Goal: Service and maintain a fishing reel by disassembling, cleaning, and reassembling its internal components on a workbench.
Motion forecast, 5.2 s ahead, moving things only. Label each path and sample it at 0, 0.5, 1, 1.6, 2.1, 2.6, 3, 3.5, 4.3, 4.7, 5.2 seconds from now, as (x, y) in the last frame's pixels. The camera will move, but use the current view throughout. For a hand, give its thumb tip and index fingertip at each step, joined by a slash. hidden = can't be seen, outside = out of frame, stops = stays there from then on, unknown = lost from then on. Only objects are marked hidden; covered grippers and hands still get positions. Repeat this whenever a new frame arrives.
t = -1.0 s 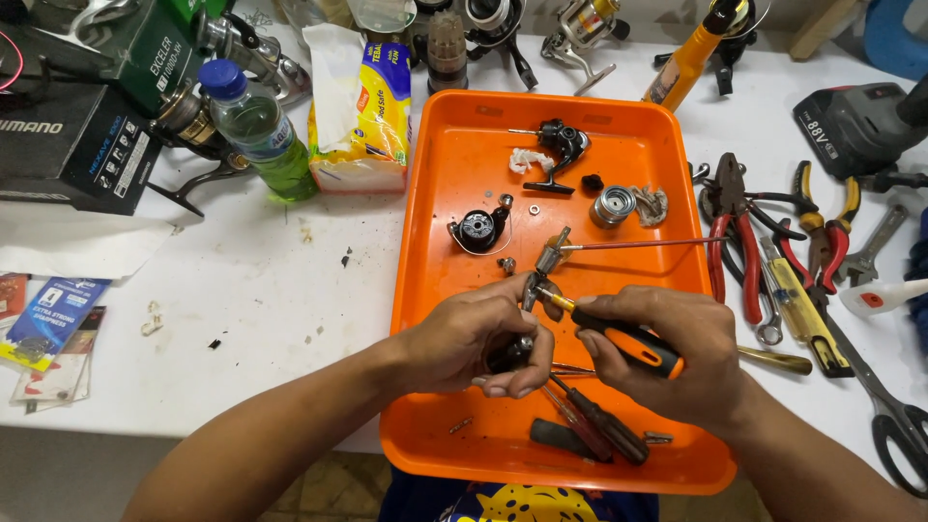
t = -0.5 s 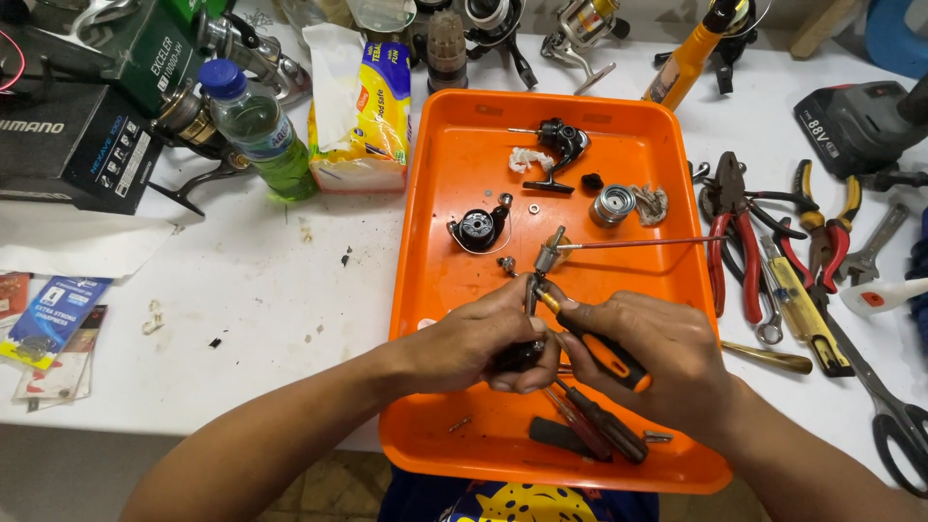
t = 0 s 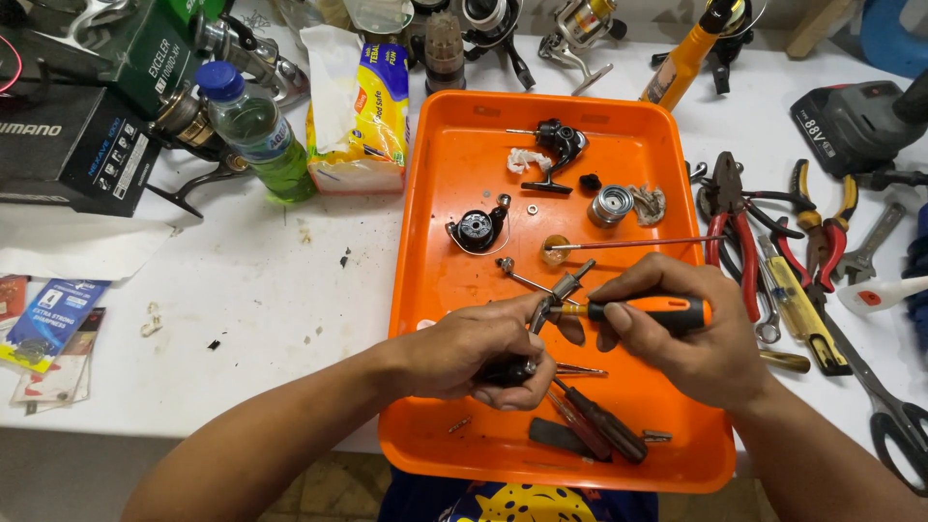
orange and black screwdriver: (632, 312) (627, 305) (633, 328) (580, 354) (618, 318) (692, 263) (637, 305) (666, 347) (647, 371) (598, 394) (572, 391)
metal reel crank handle with black knob: (536, 323) (535, 330) (527, 303) (524, 296) (531, 309) (532, 318) (524, 324) (532, 340) (538, 344) (539, 336) (536, 333)
left hand: (530, 350)/(574, 338) (531, 362)/(567, 352) (528, 326)/(555, 321) (532, 315)/(558, 309) (532, 335)/(588, 288) (532, 339)/(569, 341) (524, 334)/(554, 325) (563, 367)/(536, 367) (577, 373)/(536, 357) (565, 357)/(533, 335) (551, 354)/(529, 338)
right hand: (610, 313)/(599, 302) (599, 305)/(599, 309) (602, 324)/(601, 304) (557, 344)/(561, 316) (593, 322)/(587, 300) (697, 287)/(681, 243) (628, 336)/(617, 280) (636, 362)/(614, 321) (605, 369)/(600, 331) (573, 374)/(565, 343) (563, 383)/(556, 353)

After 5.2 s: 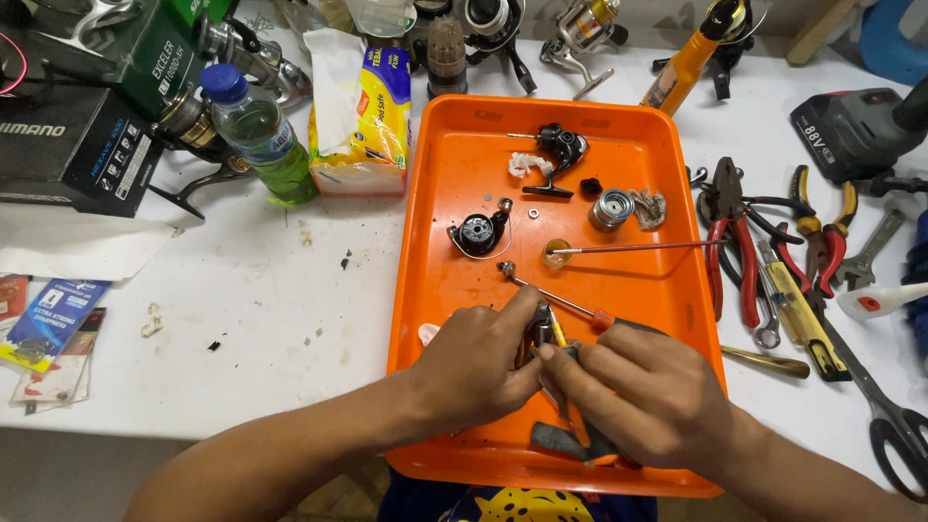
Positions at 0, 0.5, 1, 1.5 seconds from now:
orange and black screwdriver: (573, 389) (573, 390) (579, 389) (639, 369)
left hand: (551, 352)/(529, 337) (550, 352)/(531, 326) (555, 350)/(531, 330) (574, 339)/(535, 341)
right hand: (563, 380)/(557, 351) (546, 359)/(556, 357) (554, 403)/(558, 350) (592, 357)/(593, 332)

